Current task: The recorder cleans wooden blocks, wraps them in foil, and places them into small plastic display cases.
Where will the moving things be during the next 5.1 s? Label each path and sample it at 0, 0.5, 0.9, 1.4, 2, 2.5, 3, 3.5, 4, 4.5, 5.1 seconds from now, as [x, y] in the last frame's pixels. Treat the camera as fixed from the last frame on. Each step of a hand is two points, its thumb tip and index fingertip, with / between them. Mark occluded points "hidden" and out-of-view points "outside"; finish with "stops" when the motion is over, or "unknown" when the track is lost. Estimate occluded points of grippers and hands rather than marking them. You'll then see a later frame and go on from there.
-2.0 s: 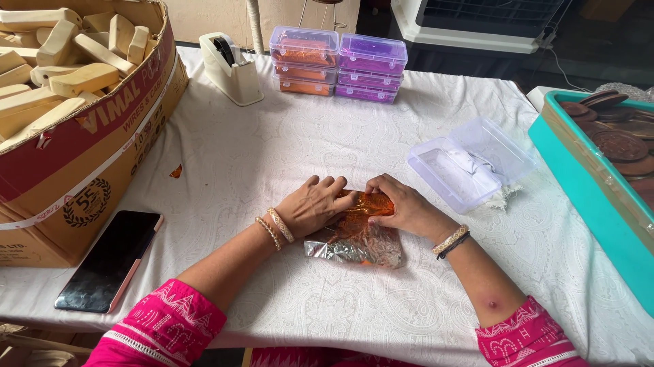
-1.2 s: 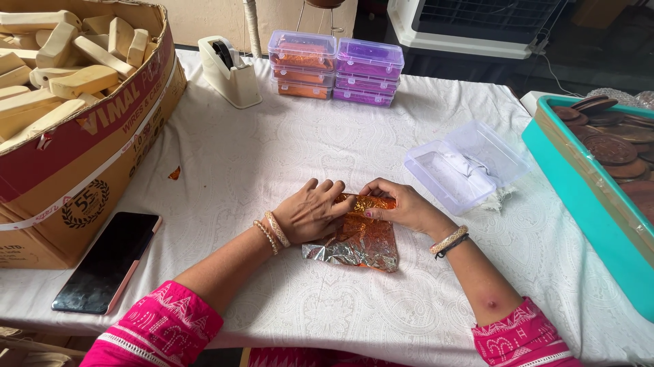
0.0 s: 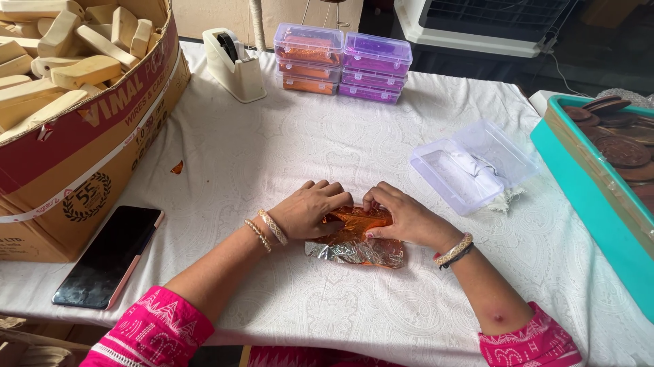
orange foil-wrapped bundle: [358, 232] [349, 228] [352, 222] [359, 219] [357, 220] [356, 224] [358, 225] [363, 216] [364, 221] [365, 213] [471, 167]
left hand: [339, 229]/[346, 208] [338, 231]/[348, 208] [342, 225]/[344, 211] [342, 214]/[345, 210] [345, 206]/[335, 205] [342, 216]/[333, 211] [339, 226]/[347, 207] [342, 227]/[344, 207] [339, 234]/[350, 209] [338, 228]/[354, 203] [442, 158]/[461, 149]
right hand: [368, 239]/[369, 211] [364, 268]/[376, 257] [367, 218]/[370, 212] [370, 207]/[372, 201] [372, 209]/[364, 204] [371, 215]/[367, 212] [373, 223]/[368, 218] [373, 226]/[375, 208] [380, 232]/[375, 213] [387, 228]/[379, 207] [478, 183]/[489, 165]

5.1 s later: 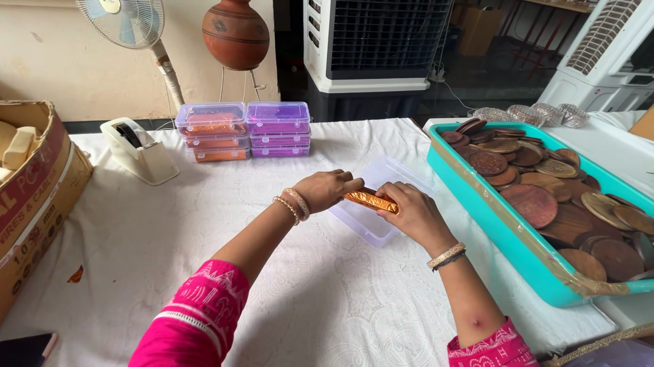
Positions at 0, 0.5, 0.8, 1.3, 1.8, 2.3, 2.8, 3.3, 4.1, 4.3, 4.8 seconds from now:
orange foil-wrapped bundle: [370, 200] [364, 209] [362, 212] [355, 218] [353, 222] [354, 223] [360, 226] [359, 228] [355, 229] [357, 230] [357, 224]
clear hinged plastic case: [380, 199] [380, 199] [380, 199] [380, 199] [380, 199] [380, 199] [380, 199] [373, 206] [366, 204] [365, 204] [357, 199]
left hand: [347, 196]/[360, 184] [348, 205]/[357, 193] [347, 210]/[355, 197] [342, 207]/[349, 206] [335, 207]/[348, 205] [334, 210]/[348, 210] [349, 211]/[344, 211] [349, 214]/[345, 211] [346, 217]/[337, 216] [342, 227]/[336, 222] [334, 225]/[331, 226]
right hand: [377, 213]/[381, 196] [373, 226]/[376, 207] [372, 230]/[372, 210] [368, 231]/[368, 213] [374, 238]/[368, 223] [372, 241]/[368, 222] [380, 227]/[375, 213] [375, 242]/[376, 219] [369, 258]/[379, 243] [373, 260]/[374, 245] [373, 246]/[377, 228]

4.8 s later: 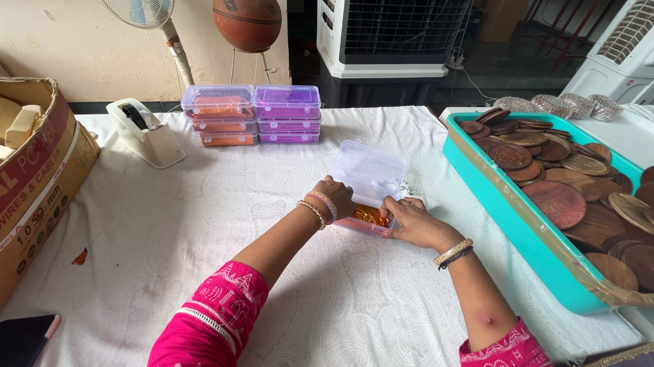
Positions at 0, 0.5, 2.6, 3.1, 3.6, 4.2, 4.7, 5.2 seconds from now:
orange foil-wrapped bundle: [367, 215] [368, 211] [360, 203] stops
white cleaning cloth: [403, 191] [403, 191] hidden hidden hidden [299, 227] [330, 206] [328, 219]
pale wooden block: hidden hidden outside outside outside [287, 218] [304, 218] [301, 231]
left hand: [343, 214]/[340, 216] [368, 205]/[361, 198] outside outside outside [287, 176]/[291, 175] [309, 192]/[301, 200] [300, 204]/[289, 210]

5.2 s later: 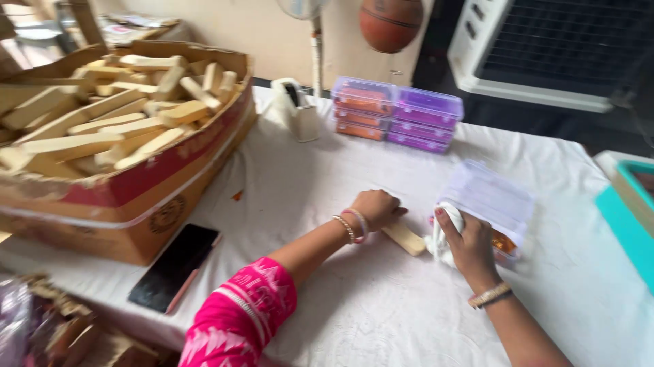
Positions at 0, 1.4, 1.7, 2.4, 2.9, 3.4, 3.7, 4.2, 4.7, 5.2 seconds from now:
white cleaning cloth: [446, 232] [422, 250] [413, 252] [414, 251] [407, 237] [411, 239] [422, 227] [405, 230] [551, 190] [536, 252]
pale wooden block: [403, 236] [383, 225] stops
pale wooden block: hidden outside outside [148, 109] [275, 194] [397, 276] [401, 286] [394, 242] [377, 203] [392, 219]
left hand: [405, 210]/[391, 213] [25, 126]/outside [25, 127]/[15, 97] [179, 93]/[181, 87] [413, 212]/[398, 209] [411, 225]/[403, 216] [425, 245]/[410, 211] [391, 197]/[389, 199] [372, 178]/[371, 183] [384, 219]/[388, 207]
right hand: [437, 210]/[439, 212] [415, 250]/[426, 248] [406, 247]/[418, 242] [399, 233]/[403, 229] [414, 222]/[410, 203] [408, 230]/[398, 220] [423, 218]/[408, 225] [388, 232]/[390, 218] [540, 180]/[550, 190] [524, 218]/[548, 211]

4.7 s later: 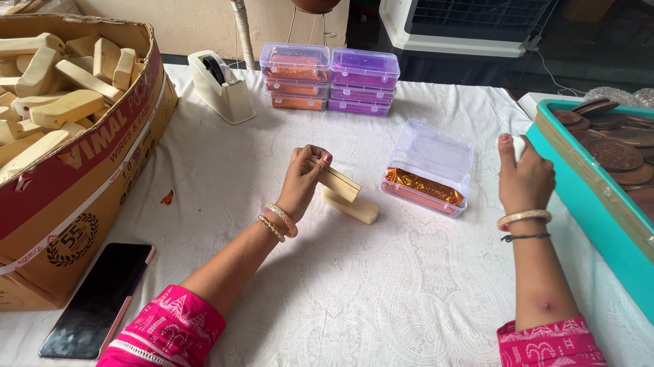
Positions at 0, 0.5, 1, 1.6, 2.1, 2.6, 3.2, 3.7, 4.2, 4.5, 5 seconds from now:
white cleaning cloth: [514, 147] [502, 212] stops
pale wooden block: [350, 206] [350, 206] [353, 212] [338, 196] stops
pale wooden block: [337, 181] [355, 196] [354, 202] [339, 186] stops
orange and silver foil sheet: hidden hidden hidden hidden hidden hidden outside [266, 266] [349, 218] [332, 207] [401, 225]
left hand: [329, 156]/[328, 161] [347, 198]/[350, 184] [338, 207]/[352, 191] [326, 203]/[330, 168] [342, 290]/[338, 275] outside outside [261, 240]/[263, 234] [321, 182]/[315, 181] [295, 163]/[293, 166] [320, 177]/[332, 179]
right hand: [498, 137]/[505, 146] [482, 176]/[503, 166] [364, 223]/[369, 189] [362, 214]/[378, 218] [367, 212]/[383, 216] [372, 201]/[391, 204] [358, 216]/[366, 206] [291, 277]/[272, 219] [345, 202]/[349, 172] [352, 206]/[347, 182] [367, 193]/[361, 179]

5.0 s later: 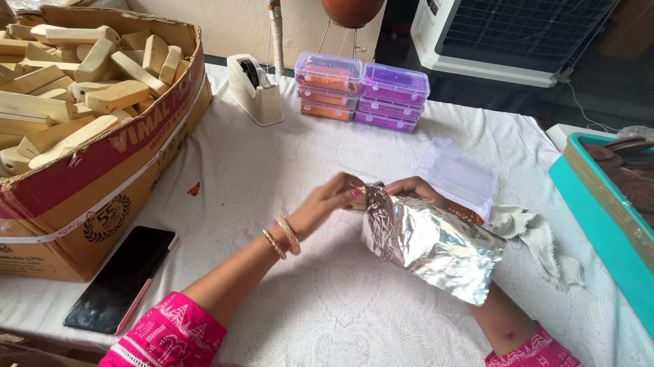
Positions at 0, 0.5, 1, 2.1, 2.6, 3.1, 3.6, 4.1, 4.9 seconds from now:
pale wooden block: [356, 203] [356, 203] [360, 206] [336, 231] [333, 238] [335, 228] [344, 229] [336, 223] [336, 231]
pale wooden block: [358, 192] [358, 192] [362, 198] [336, 222] [333, 227] [336, 219] [357, 198] [338, 214] [340, 220]
orange and silver foil sheet: [429, 243] [346, 286] [333, 290] [325, 269] stops
left hand: [353, 187]/[362, 190] [347, 236]/[361, 202] [340, 239]/[346, 229] [331, 202]/[334, 197] [332, 200]/[335, 195] [324, 202]/[335, 192] [327, 238]/[331, 212] [319, 233]/[328, 200] [318, 239]/[331, 207]
right hand: [395, 207]/[390, 193] [397, 193]/[392, 179] [364, 217]/[367, 194] [336, 243]/[347, 217] [338, 252]/[346, 222] [342, 237]/[354, 215] [354, 211]/[362, 210] [334, 237]/[349, 213] [351, 212]/[351, 207]

